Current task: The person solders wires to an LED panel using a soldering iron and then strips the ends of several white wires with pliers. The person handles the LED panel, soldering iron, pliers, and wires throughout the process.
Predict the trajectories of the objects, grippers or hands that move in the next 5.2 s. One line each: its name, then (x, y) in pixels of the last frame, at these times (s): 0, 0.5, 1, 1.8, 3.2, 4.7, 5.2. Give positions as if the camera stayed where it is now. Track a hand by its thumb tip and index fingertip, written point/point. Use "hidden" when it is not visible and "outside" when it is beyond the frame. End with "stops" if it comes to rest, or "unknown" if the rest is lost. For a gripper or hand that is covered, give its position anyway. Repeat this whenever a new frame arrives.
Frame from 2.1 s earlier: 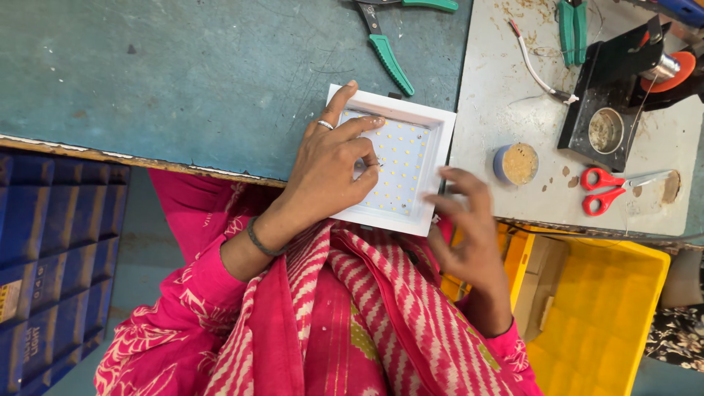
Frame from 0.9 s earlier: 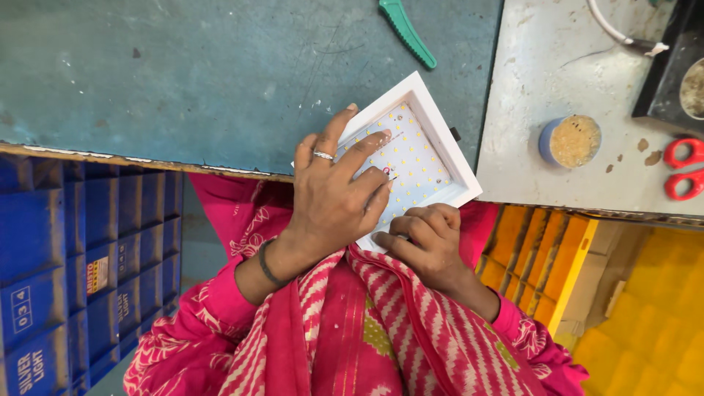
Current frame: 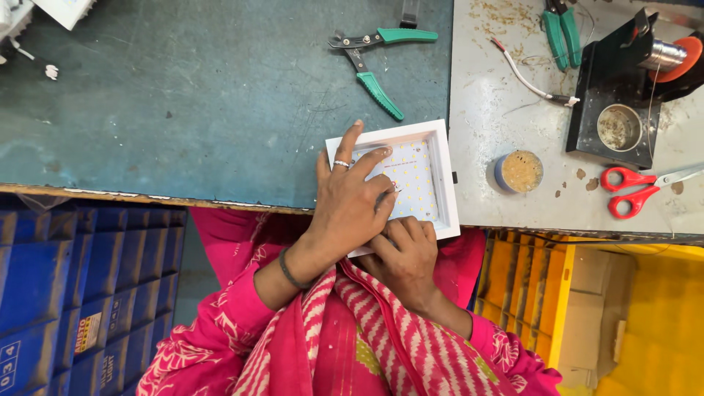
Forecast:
blue soldering iron: hidden hidden hidden hidden (568, 249) (513, 257) (534, 260)
left hand: (392, 196)/(386, 188) (390, 198)/(385, 191) (389, 198)/(383, 195) (388, 203)/(384, 199) (388, 205)/(378, 204) (387, 204)/(382, 200) (385, 204)/(380, 197)
right hand: (361, 246)/(370, 236) (373, 265)/(380, 255) (677, 220)/(635, 221) outside (602, 262)/(584, 248) (506, 254)/(507, 242) (538, 258)/(560, 250)

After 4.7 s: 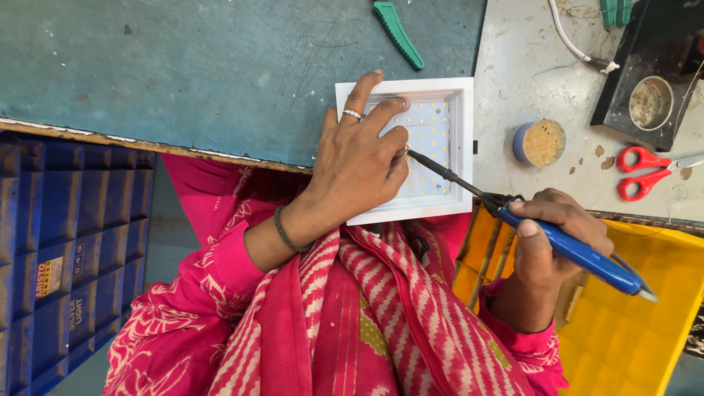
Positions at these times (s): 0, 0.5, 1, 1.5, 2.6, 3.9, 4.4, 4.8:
blue soldering iron: (533, 225) (551, 228) (664, 173) (649, 136) (551, 223) stops
right hand: (528, 222)/(528, 209) (556, 227)/(581, 220) (678, 166)/(679, 160) (656, 127)/(656, 120) (566, 220)/(563, 213) (554, 220)/(556, 210) (559, 224)/(564, 212) (560, 221)/(563, 210)

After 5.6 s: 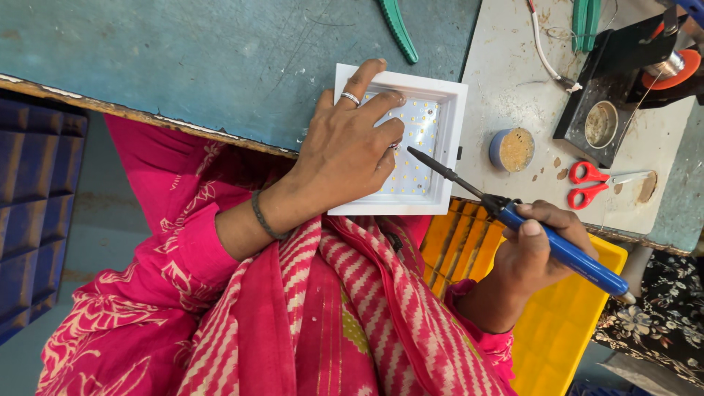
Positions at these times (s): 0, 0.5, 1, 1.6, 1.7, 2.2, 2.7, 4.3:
white square LED panel: (397, 142) (398, 142) (396, 142) (386, 144) (385, 143) (406, 138) hidden outside
blue soldering iron: (523, 223) (513, 217) (518, 220) outside outside hidden hidden hidden
left hand: (389, 150)/(392, 136) (390, 149)/(392, 135) (389, 151)/(389, 135) (393, 150)/(393, 141) (392, 151)/(392, 142) (384, 85)/(378, 76) outside outside
right hand: (534, 225)/(535, 213) (522, 216)/(523, 206) (530, 220)/(527, 208) outside outside outside/(698, 156) (566, 218)/(568, 200) (315, 96)/(317, 100)

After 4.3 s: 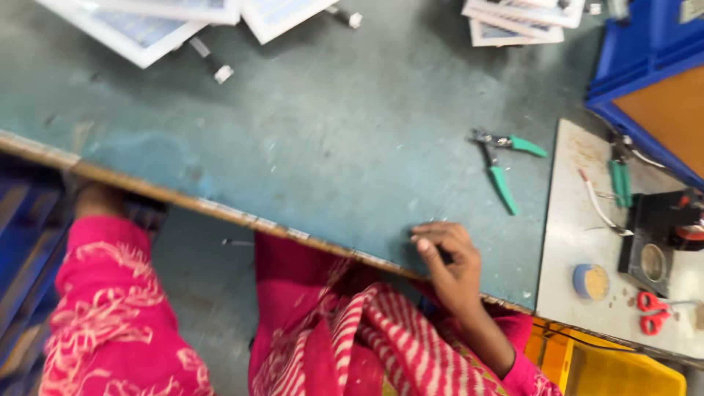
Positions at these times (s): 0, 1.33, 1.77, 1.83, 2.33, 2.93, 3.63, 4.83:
right hand: (420, 241)/(418, 242) (409, 246)/(411, 244) stops

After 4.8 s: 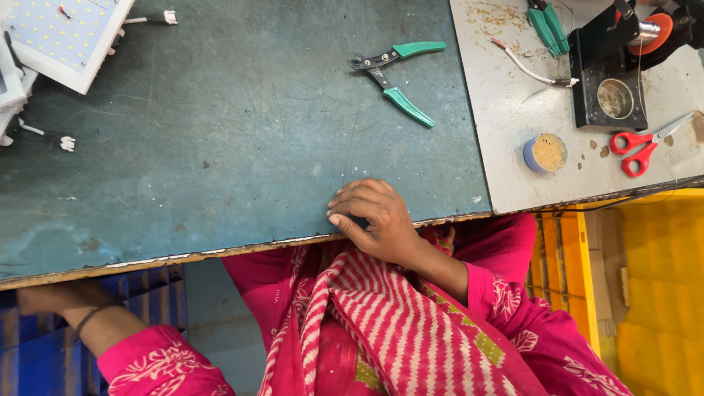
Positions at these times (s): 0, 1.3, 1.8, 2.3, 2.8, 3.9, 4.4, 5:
bunch of white wires with connectors: hidden hidden (316, 145) (318, 168) (398, 150) (437, 160) (436, 168) (419, 188)
white wire with connector: hidden hidden hidden hidden hidden (256, 227) (231, 96) (231, 116)
white wire with connector: hidden hidden hidden hidden (352, 148) (337, 154) (297, 88) (295, 115)
right hand: (332, 219)/(336, 216) (348, 215)/(344, 216) (421, 191)/(425, 162) (354, 176)/(350, 162) (400, 156)/(377, 138) (459, 157)/(411, 154) (450, 174)/(417, 171) (433, 182)/(409, 191)

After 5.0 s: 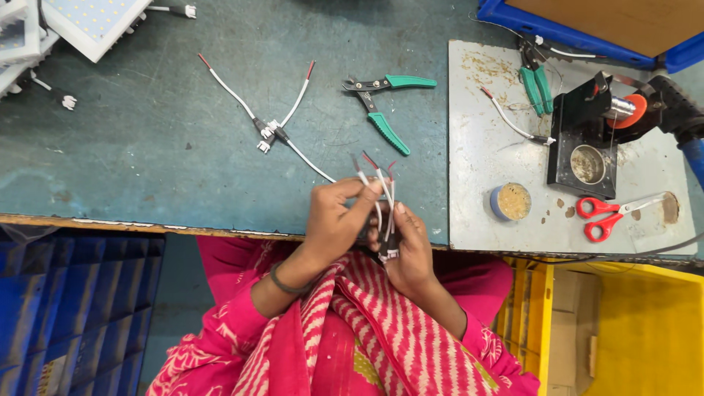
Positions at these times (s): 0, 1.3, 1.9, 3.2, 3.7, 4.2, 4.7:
green-handled wire stripper pliers: (383, 99) (383, 99) (383, 99) (383, 99) (371, 109) (426, 227) (441, 251)
bunch of white wires with connectors: (384, 207) (370, 209) (360, 223) (310, 167) (318, 156) (348, 209) (369, 220)
white wire with connector: hidden (385, 212) (365, 228) (406, 199) stops
left hand: (378, 188)/(383, 201) (347, 198)/(365, 192) (355, 211)/(366, 218) (325, 166)/(318, 158) (329, 152)/(324, 147) (363, 204)/(360, 201) (389, 219)/(380, 220)
right hand: (401, 206)/(378, 210) (388, 216)/(372, 219) (366, 233)/(353, 236) (395, 156)/(398, 129) (371, 127)/(368, 82) (416, 273)/(408, 214) (419, 287)/(421, 231)

